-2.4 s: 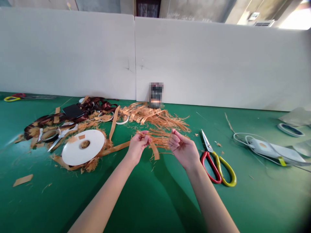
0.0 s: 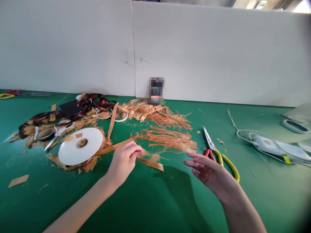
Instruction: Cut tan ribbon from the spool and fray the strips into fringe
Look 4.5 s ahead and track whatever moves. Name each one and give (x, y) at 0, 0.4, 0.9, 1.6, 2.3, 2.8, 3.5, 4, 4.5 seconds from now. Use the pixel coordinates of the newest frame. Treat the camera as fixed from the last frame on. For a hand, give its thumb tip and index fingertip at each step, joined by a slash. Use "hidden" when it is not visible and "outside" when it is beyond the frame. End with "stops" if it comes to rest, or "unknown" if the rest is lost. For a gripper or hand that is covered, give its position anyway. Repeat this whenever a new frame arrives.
scissors with red and yellow handles: (215, 155) (214, 156) (231, 171) (186, 183) (220, 178) (226, 170) (194, 170) (181, 164) (165, 153)
frayed tan ribbon strip: (151, 164) (150, 162) (146, 158) (141, 156) (145, 160) (156, 164) (152, 126) (149, 125) (132, 120)
tuft of loose tan threads: (155, 157) (154, 150) (155, 141) (156, 140) (136, 131) (125, 127) stops
left hand: (139, 149)/(143, 155) (151, 144)/(151, 148) (153, 135)/(154, 137) (158, 135)/(158, 137) (118, 118)/(127, 118) (154, 164)/(157, 159) (154, 124)/(147, 116) (149, 125)/(138, 114) (137, 119)/(127, 109)
right hand: (195, 157)/(188, 156) (210, 161)/(218, 161) (223, 175)/(233, 180) (185, 197)/(190, 182) (219, 184)/(222, 188) (233, 166)/(206, 168) (200, 175)/(185, 181) (179, 168)/(181, 182) (163, 161)/(169, 169)

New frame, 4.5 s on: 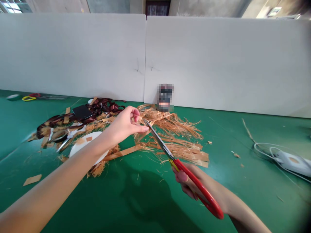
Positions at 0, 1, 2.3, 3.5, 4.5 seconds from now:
scissors with red and yellow handles: (179, 167) (213, 139) (232, 156) (249, 165) (249, 165)
frayed tan ribbon strip: (143, 128) (167, 143) (173, 179) (185, 190) (184, 186)
left hand: (149, 128)/(139, 117) (175, 148)/(169, 131) (155, 153)/(158, 149) (183, 186)/(181, 184) (182, 184)/(183, 183)
right hand: (175, 174)/(181, 183) (169, 141)/(181, 142) (218, 158)/(224, 162) (190, 179)/(183, 172) (191, 190)/(187, 195)

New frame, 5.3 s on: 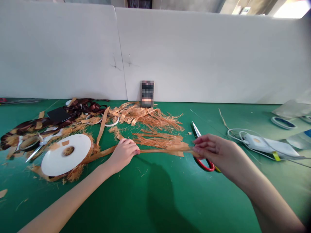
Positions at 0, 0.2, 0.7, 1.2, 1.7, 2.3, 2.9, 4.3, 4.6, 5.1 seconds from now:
white spool of tan ribbon: (67, 154) (67, 154) (67, 154) (67, 154) (67, 154) (67, 154) (67, 154) (71, 148) (70, 150) (89, 143)
frayed tan ribbon strip: (166, 150) (171, 146) (139, 118) (163, 148) (162, 147) (160, 143) (159, 144) hidden hidden hidden
smooth tan ribbon strip: hidden hidden hidden hidden hidden hidden hidden hidden (97, 164) (130, 164)
left hand: (138, 150)/(138, 155) (133, 142)/(133, 147) (125, 124)/(142, 130) (153, 154)/(154, 143) (160, 149)/(157, 134) (152, 143)/(150, 136) (104, 142)/(103, 147) (85, 159)/(93, 150) (90, 154)/(94, 147) (91, 157)/(92, 140)
right hand: (194, 148)/(196, 144) (180, 139)/(185, 137) (146, 109)/(150, 110) (174, 145)/(174, 146) (167, 145)/(163, 139) (170, 138)/(167, 131) (178, 133)/(178, 129) (95, 158)/(93, 150) (114, 165)/(115, 167) (159, 167)/(162, 170)

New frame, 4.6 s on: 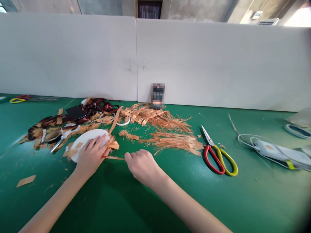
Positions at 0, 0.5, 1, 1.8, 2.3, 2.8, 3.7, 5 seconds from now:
scissors with red and yellow handles: (215, 152) (215, 152) (215, 152) (222, 151) (222, 174) (166, 202) (160, 193) (217, 147)
white spool of tan ribbon: (90, 144) (105, 140) (109, 141) (107, 139) stops
smooth tan ribbon strip: (116, 158) (144, 161) (160, 161) (177, 161) (171, 156) (175, 156) (175, 156) (176, 159)
left hand: (106, 150)/(109, 143) (106, 152)/(108, 137) (110, 156)/(107, 138) (135, 156)/(139, 152) (142, 153)/(142, 152) (142, 153)/(136, 151) (142, 158)/(136, 157) (150, 160)/(147, 162)
right hand: (131, 160)/(131, 162) (172, 166)/(175, 168) (202, 165)/(200, 169) (223, 142)/(220, 140) (230, 167)/(216, 184) (171, 209)/(162, 231) (157, 180)/(159, 215) (212, 148)/(216, 146)

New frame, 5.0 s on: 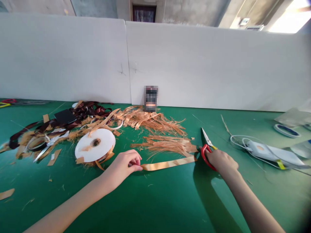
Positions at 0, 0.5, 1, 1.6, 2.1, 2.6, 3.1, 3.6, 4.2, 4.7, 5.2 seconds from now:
scissors with red and yellow handles: (210, 149) (206, 154) stops
smooth tan ribbon strip: (168, 164) (171, 149) (164, 138) (159, 138) (161, 136) (161, 139) (161, 139) (161, 140) (160, 138) (161, 135) (161, 134)
left hand: (141, 166)/(137, 168) (164, 133)/(172, 140) (163, 122)/(158, 116) (164, 124)/(164, 122) (166, 128)/(160, 116) (167, 134)/(162, 123) (168, 133)/(161, 122) (166, 131)/(160, 123) (167, 131)/(161, 123) (165, 123)/(165, 128) (158, 115)/(157, 120)
right hand: (206, 150)/(209, 148) (166, 123)/(159, 135) (161, 121)/(162, 129) (160, 130)/(159, 135) (164, 124)/(163, 131) (174, 122)/(176, 130) (174, 117)/(177, 111) (174, 115)/(179, 109) (170, 118)/(174, 111) (165, 124)/(169, 116) (167, 124)/(169, 117)

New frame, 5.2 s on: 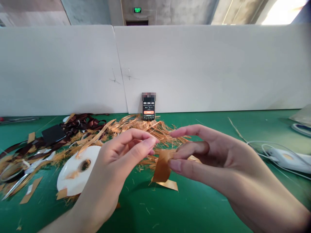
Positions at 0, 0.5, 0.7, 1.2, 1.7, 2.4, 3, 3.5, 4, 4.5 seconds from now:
smooth tan ribbon strip: (162, 170) (162, 170) (162, 168) (166, 172) (163, 170) (163, 167) (167, 172) (169, 178) (182, 180) (169, 179)
left hand: (155, 136)/(155, 143) (168, 147)/(164, 150) (168, 151)/(162, 159) (171, 157)/(163, 165) (169, 157)/(164, 165) (169, 155)/(161, 164) (174, 162)/(163, 149) (173, 159)/(162, 155) (174, 160)/(168, 153) (164, 145)/(165, 144)
right hand: (170, 154)/(172, 138) (172, 149)/(173, 138) (173, 143)/(172, 131) (175, 135)/(179, 122) (171, 143)/(176, 130) (174, 148)/(179, 128) (173, 147)/(172, 130) (169, 151)/(164, 129) (167, 147)/(173, 138) (166, 152)/(169, 139)

